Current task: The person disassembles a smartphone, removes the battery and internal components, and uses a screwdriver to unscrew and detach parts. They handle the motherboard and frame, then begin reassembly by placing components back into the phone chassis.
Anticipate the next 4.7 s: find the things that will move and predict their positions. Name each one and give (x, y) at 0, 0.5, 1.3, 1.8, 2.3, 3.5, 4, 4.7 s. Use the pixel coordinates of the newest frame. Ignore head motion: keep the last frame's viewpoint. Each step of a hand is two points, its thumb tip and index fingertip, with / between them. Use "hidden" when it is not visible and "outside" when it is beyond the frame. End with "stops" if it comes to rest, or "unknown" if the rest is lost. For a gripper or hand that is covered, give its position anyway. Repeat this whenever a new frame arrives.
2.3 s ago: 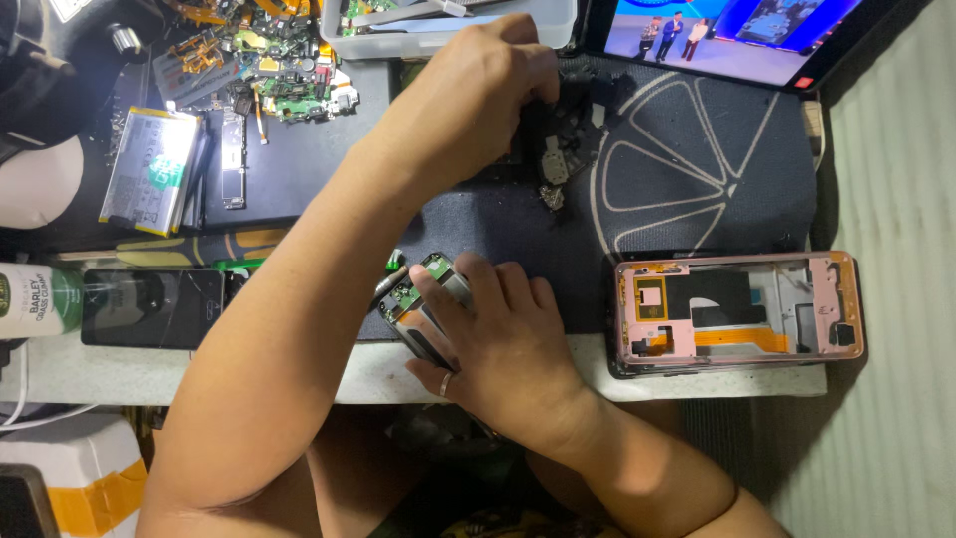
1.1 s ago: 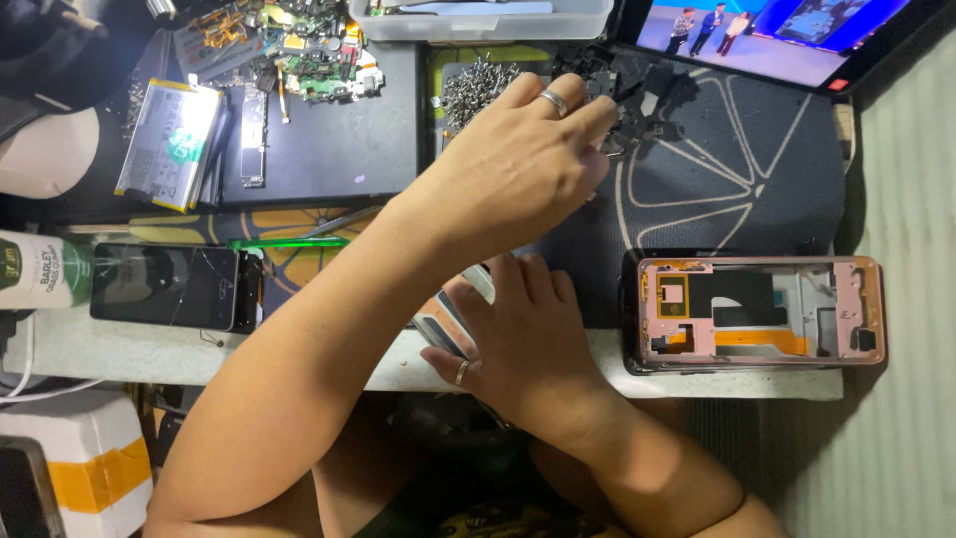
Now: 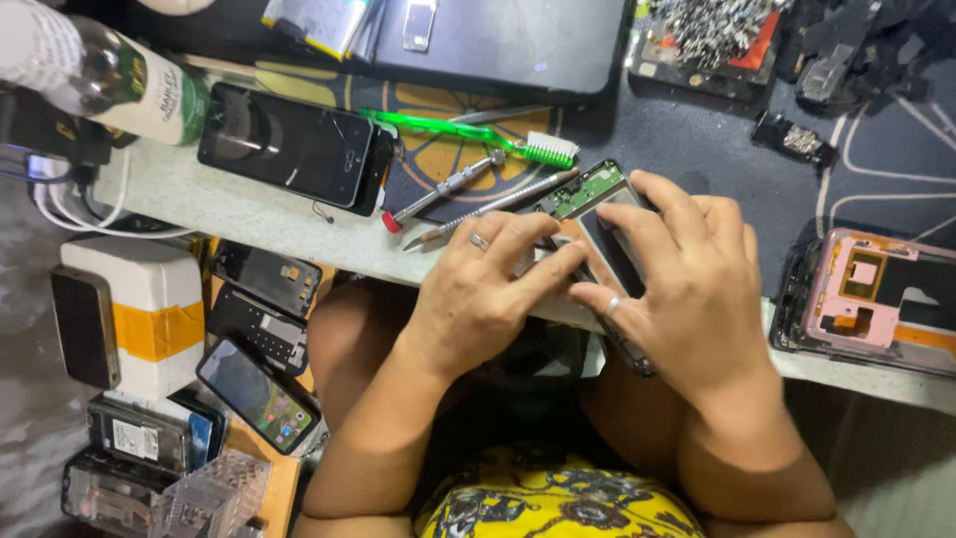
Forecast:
opened phone chassis with green board: (624, 266) (614, 264) (647, 259) (656, 264) (656, 265) (639, 276) stops
left hand: (541, 280)/(573, 243) (535, 280)/(560, 244) (581, 293)/(591, 272) (592, 284)/(595, 265) (596, 302)/(610, 272) (604, 290)/(608, 276) (607, 292)/(633, 269) (586, 276)/(596, 253)
right hand: (580, 293)/(613, 209) (634, 322)/(648, 261) (616, 332)/(631, 302) (629, 309)/(645, 276) (642, 296)/(650, 279) (654, 289)/(655, 267) (642, 293)/(649, 285) (632, 279)/(655, 290)

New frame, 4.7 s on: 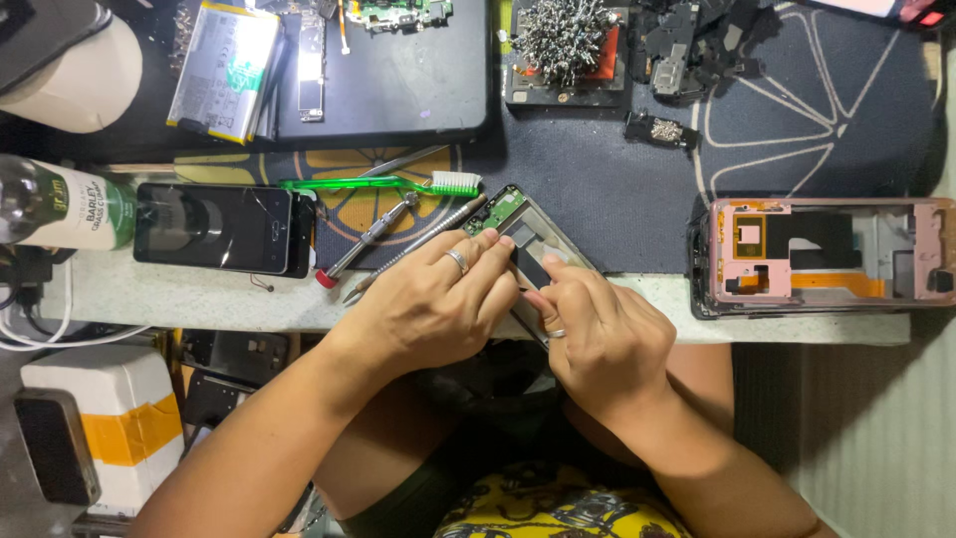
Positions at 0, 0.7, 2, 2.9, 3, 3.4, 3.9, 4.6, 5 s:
opened phone chassis with green board: (538, 275) (541, 273) (520, 289) stops
orange flex ribbon cable: (518, 273) (518, 273) (518, 273) (494, 274) (492, 269) (493, 275) (511, 291) (506, 297) (503, 295)
left hand: (493, 291)/(496, 269) (505, 255)/(495, 245) (550, 360)/(536, 333) (547, 359)/(540, 342) (547, 359)/(540, 345) (539, 349)/(534, 320) (515, 330)/(508, 316) (527, 336)/(512, 331) (539, 356)/(510, 336)
right hand: (534, 284)/(556, 290) (547, 282)/(562, 286) (558, 312)/(526, 280) (527, 297)/(509, 277) (523, 293)/(504, 278) (529, 289)/(506, 272) (536, 286)/(501, 267) (524, 297)/(511, 285) (522, 297)/(510, 285)

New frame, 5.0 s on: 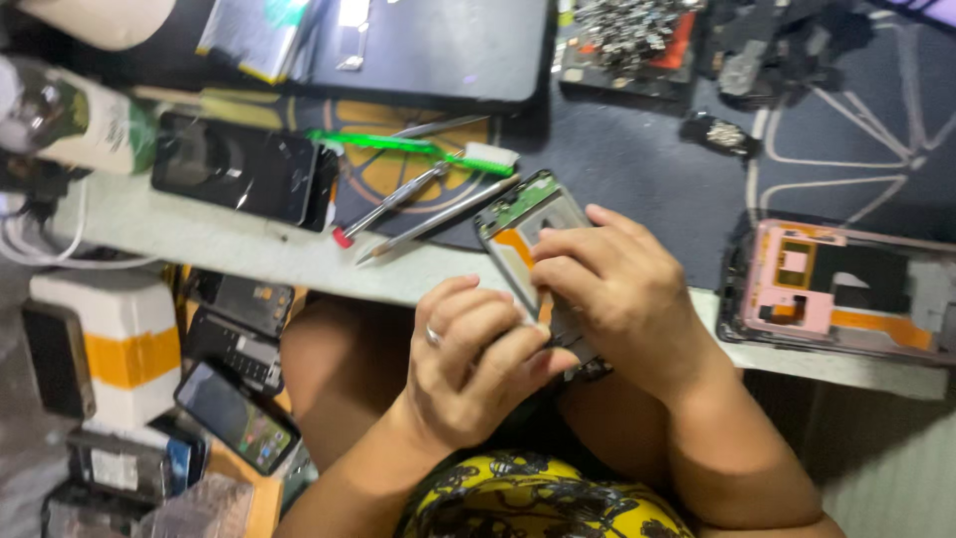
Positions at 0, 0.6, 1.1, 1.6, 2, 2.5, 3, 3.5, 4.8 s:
left hand: (561, 348)/(536, 324) (524, 288)/(517, 259) (521, 289)/(515, 255) (520, 292)/(516, 258) (501, 278)/(505, 235) (503, 274)/(505, 226) stops
right hand: (552, 283)/(543, 268) (552, 279)/(545, 275) (558, 272)/(548, 268) (556, 277)/(549, 274) (545, 291)/(544, 277) (542, 297)/(534, 279) (540, 323)/(538, 320) (536, 313)/(543, 310) (553, 345)/(542, 325)

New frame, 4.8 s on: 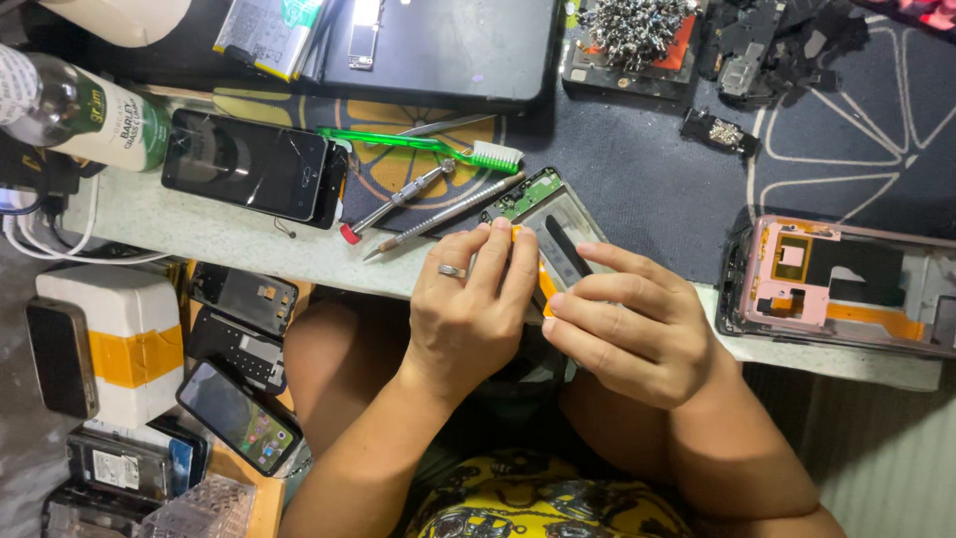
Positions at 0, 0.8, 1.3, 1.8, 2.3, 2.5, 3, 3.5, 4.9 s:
orange flex ribbon cable: (544, 281) (545, 277) (524, 255) (531, 252) (544, 239) (548, 237) (539, 241) (538, 236) (530, 212)
silver ribbed craft knife: (445, 215) (445, 215) (445, 215) (442, 224) (370, 280) (403, 299) (423, 319) (424, 311) (465, 337)
left hand: (520, 270)/(520, 229) (537, 296)/(540, 285) (493, 304)/(494, 291) (424, 253)/(432, 208) (419, 273)/(406, 252) (455, 281)/(435, 266) (472, 275)/(448, 273) (470, 272)/(448, 270) (495, 307)/(474, 301)
right hand: (566, 339)/(556, 318) (535, 268)/(514, 241) (543, 249)/(517, 236) (545, 245)/(521, 231) (541, 236)/(519, 224) (543, 239)/(521, 224) (560, 253)/(524, 226) (544, 249)/(527, 224) (524, 231)/(521, 217)

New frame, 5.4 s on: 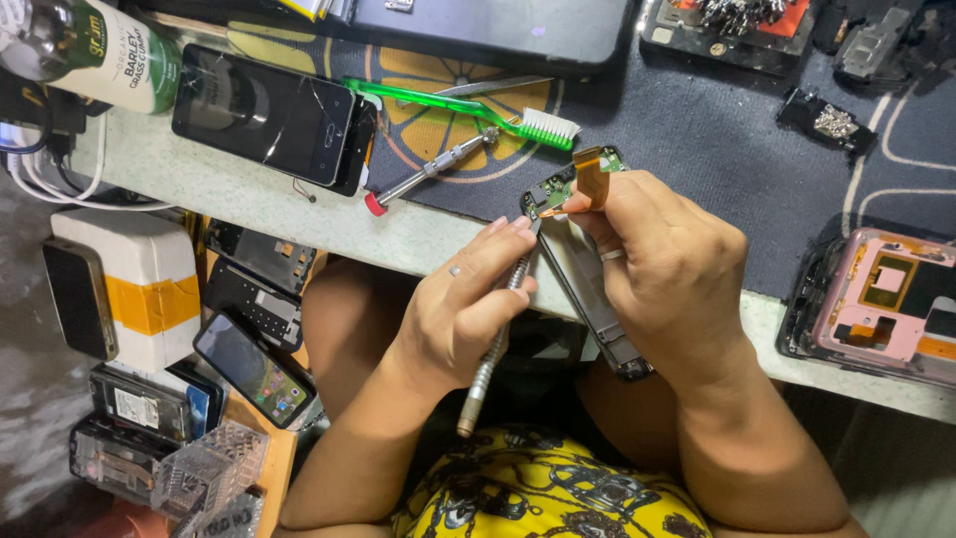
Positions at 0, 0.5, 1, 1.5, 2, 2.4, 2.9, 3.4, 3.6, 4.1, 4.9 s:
orange flex ribbon cable: (590, 187) (585, 186) (585, 200) (611, 197) (658, 178) (716, 200) (721, 177) (704, 186) (700, 189) (692, 186) (669, 191)
silver ribbed craft knife: (499, 329) (509, 319) (550, 334) (534, 328) (460, 318) (441, 287) (459, 291) (475, 294) (464, 282) (471, 235) (441, 285)
left hand: (535, 285)/(510, 282) (533, 285)/(524, 273) (559, 302)/(563, 287) (549, 299)/(558, 270) (510, 279)/(495, 274) (509, 250)/(470, 239) (526, 253)/(485, 245) (532, 252)/(504, 261) (527, 247)/(496, 246) (531, 224)/(509, 205) (503, 249)/(478, 253)
right hand: (579, 212)/(583, 197) (581, 213)/(588, 201) (578, 217)/(579, 202) (584, 215)/(590, 204) (603, 205)/(609, 195) (634, 206)/(648, 194) (652, 186)/(658, 185) (639, 197)/(648, 197) (636, 198)/(646, 195) (635, 201)/(648, 189) (613, 225)/(619, 214)

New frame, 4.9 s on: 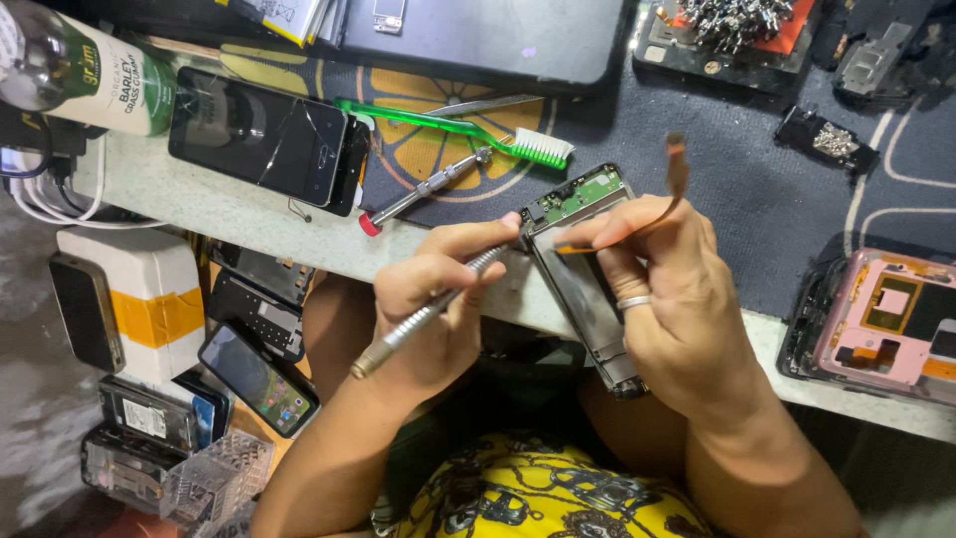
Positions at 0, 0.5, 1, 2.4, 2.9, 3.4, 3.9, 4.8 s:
opened phone chassis with green board: (603, 278) (601, 280) (601, 280) (601, 276) (600, 274) (601, 268) (598, 255) (597, 252)
orange flex ribbon cable: (663, 214) (634, 223) (643, 215) (644, 208) (644, 208) (656, 217) (659, 229) (660, 232)
silver ribbed craft knife: (433, 308) (440, 307) (424, 298) (435, 194) (490, 350) (411, 272) (415, 266) (432, 288)
left hand: (496, 270)/(469, 276) (491, 271)/(478, 285) (483, 272)/(464, 278) (488, 223)/(456, 198) (501, 315)/(483, 311) (485, 258)/(458, 271) (491, 254)/(461, 255) (500, 268)/(474, 271)
right hand: (606, 246)/(611, 237) (601, 260)/(589, 243) (604, 246)/(600, 239) (607, 242)/(605, 228) (605, 240)/(604, 229) (611, 244)/(604, 233) (611, 248)/(609, 235) (605, 249)/(612, 237)

